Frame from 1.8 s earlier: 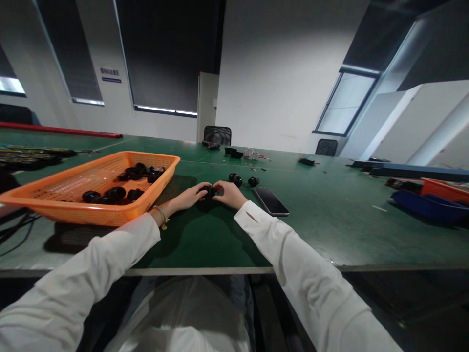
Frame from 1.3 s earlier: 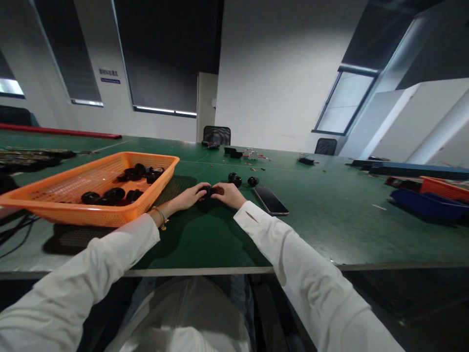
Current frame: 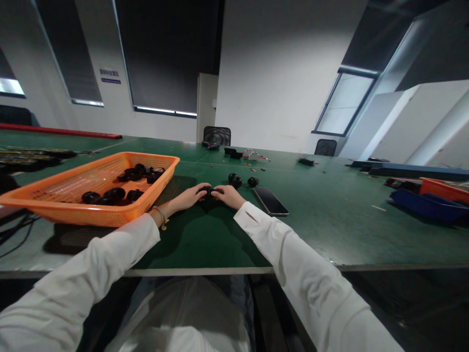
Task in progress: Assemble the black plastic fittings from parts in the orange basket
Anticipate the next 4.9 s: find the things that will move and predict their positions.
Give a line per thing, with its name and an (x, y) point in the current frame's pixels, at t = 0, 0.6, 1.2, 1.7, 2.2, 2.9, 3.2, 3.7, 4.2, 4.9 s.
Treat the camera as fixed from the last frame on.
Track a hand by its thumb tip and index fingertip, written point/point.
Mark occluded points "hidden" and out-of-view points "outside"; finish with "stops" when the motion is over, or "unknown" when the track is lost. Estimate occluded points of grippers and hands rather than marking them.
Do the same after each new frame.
left hand: (207, 193)/(212, 187) (208, 192)/(207, 193) (208, 193)/(208, 188) (208, 196)/(209, 188) (209, 198)/(210, 187) (207, 197)/(207, 191) (208, 198)/(207, 189) (209, 199)/(208, 189) (204, 178)/(211, 197) (203, 182)/(205, 189)
right hand: (210, 194)/(209, 195) (209, 197)/(207, 188) (209, 194)/(206, 188) (209, 191)/(208, 192) (210, 189)/(213, 195) (209, 193)/(207, 188) (209, 191)/(207, 189) (209, 187)/(208, 191) (216, 181)/(214, 187) (217, 181)/(211, 189)

